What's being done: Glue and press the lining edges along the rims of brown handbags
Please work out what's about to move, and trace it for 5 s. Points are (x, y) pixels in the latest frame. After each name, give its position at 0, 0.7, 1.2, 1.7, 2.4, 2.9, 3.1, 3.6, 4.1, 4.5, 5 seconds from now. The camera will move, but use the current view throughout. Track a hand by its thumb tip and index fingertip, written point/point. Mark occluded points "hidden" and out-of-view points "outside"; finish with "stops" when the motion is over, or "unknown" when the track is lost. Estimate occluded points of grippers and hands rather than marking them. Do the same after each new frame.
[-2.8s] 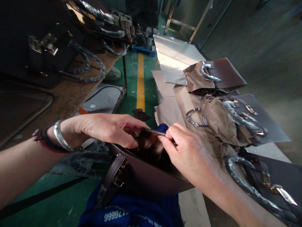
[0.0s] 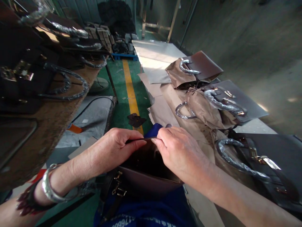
brown handbag with tan lining: (146, 169) (151, 170) (156, 186) (165, 190) (156, 174) (154, 171) (154, 169) (153, 173) (152, 171) stops
left hand: (147, 142)/(144, 150) (154, 139)/(153, 148) (156, 146)/(152, 157) unknown
right hand: (157, 140)/(159, 143) (165, 143)/(167, 152) (178, 155)/(170, 159) (182, 169)/(182, 175) (176, 148)/(179, 151) (172, 145)/(169, 140) (171, 143)/(169, 140) (168, 142)/(171, 143) (167, 141)/(168, 139) (168, 142)/(168, 140) (166, 140)/(167, 142)

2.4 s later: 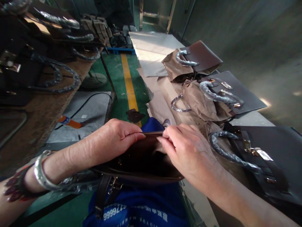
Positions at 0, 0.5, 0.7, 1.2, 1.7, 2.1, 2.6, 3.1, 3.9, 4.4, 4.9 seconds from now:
brown handbag with tan lining: (142, 163) (141, 161) (140, 159) (139, 163) (139, 161) (138, 160) (139, 160) (137, 158) (136, 156) (155, 172) (148, 168)
right hand: (164, 139)/(166, 142) (161, 135)/(158, 131) (160, 134)/(158, 132) (157, 133)/(160, 134) (157, 132)/(158, 130) (157, 133)/(158, 131) (156, 131)/(157, 133) (157, 127)/(155, 131) (150, 166)/(152, 181) (192, 152)/(191, 156) (160, 137)/(165, 140)

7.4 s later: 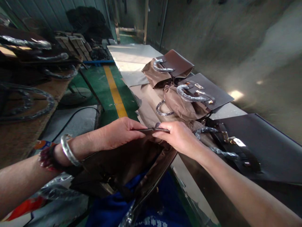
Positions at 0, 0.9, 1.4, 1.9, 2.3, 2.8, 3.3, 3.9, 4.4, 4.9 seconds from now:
brown handbag with tan lining: (132, 167) (132, 166) (130, 161) (131, 162) (135, 155) (142, 162) (146, 157) (158, 173) (151, 177) (148, 172)
left hand: (147, 138)/(154, 136) (148, 130)/(149, 137) (147, 130)/(151, 136) (148, 130)/(149, 137) (148, 130)/(145, 138) (145, 128)/(141, 138) (147, 115)/(140, 122) (135, 140)/(124, 144) (132, 139)/(124, 145) (129, 139)/(119, 144)
right hand: (155, 134)/(160, 138) (152, 131)/(157, 137) (152, 131)/(153, 135) (156, 131)/(163, 139) (158, 139)/(158, 126) (168, 134)/(169, 142) (160, 121)/(162, 122) (157, 146)/(157, 144) (144, 144)/(144, 147) (141, 151)/(145, 153)

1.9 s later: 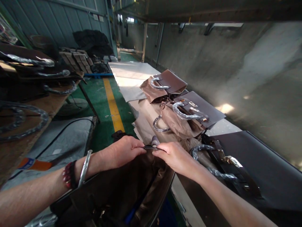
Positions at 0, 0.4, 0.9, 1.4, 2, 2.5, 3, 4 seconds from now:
brown handbag with tan lining: (125, 189) (130, 180) (137, 192) (142, 183) (154, 203) (147, 209) (143, 202) (138, 217)
left hand: (144, 151)/(145, 157) (144, 151)/(141, 160) (142, 151)/(137, 162) (143, 136)/(136, 143) (131, 164)/(119, 169) (127, 162)/(118, 169) (124, 162)/(112, 168) (119, 165)/(111, 173)
right hand: (153, 152)/(160, 160) (154, 161)/(155, 145) (165, 158)/(166, 165) (156, 141)/(159, 141) (154, 168)/(154, 165) (140, 166)/(140, 169) (137, 175)/(141, 177) (139, 176)/(139, 171)

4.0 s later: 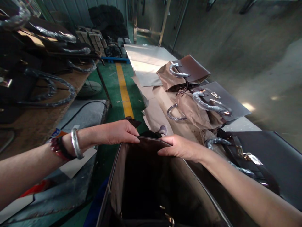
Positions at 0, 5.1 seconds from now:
brown handbag with tan lining: (156, 186) (148, 181)
left hand: (139, 142)/(131, 147) (137, 148)/(145, 151)
right hand: (158, 153)/(156, 151) (208, 184)/(216, 193)

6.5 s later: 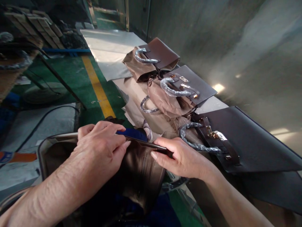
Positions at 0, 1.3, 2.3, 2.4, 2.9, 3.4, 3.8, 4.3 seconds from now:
brown handbag with tan lining: (113, 177) (110, 181) (107, 191) (107, 192) (108, 187) (106, 187) (113, 182) (105, 186)
left hand: (127, 140)/(127, 145) (126, 143)/(121, 151) unknown
right hand: (153, 157)/(159, 158) (143, 154)/(159, 160) (144, 159)/(160, 167) (143, 159)/(160, 167) (144, 160)/(161, 168) (147, 172)/(156, 166) (156, 152)/(165, 163) (114, 151)/(122, 157)

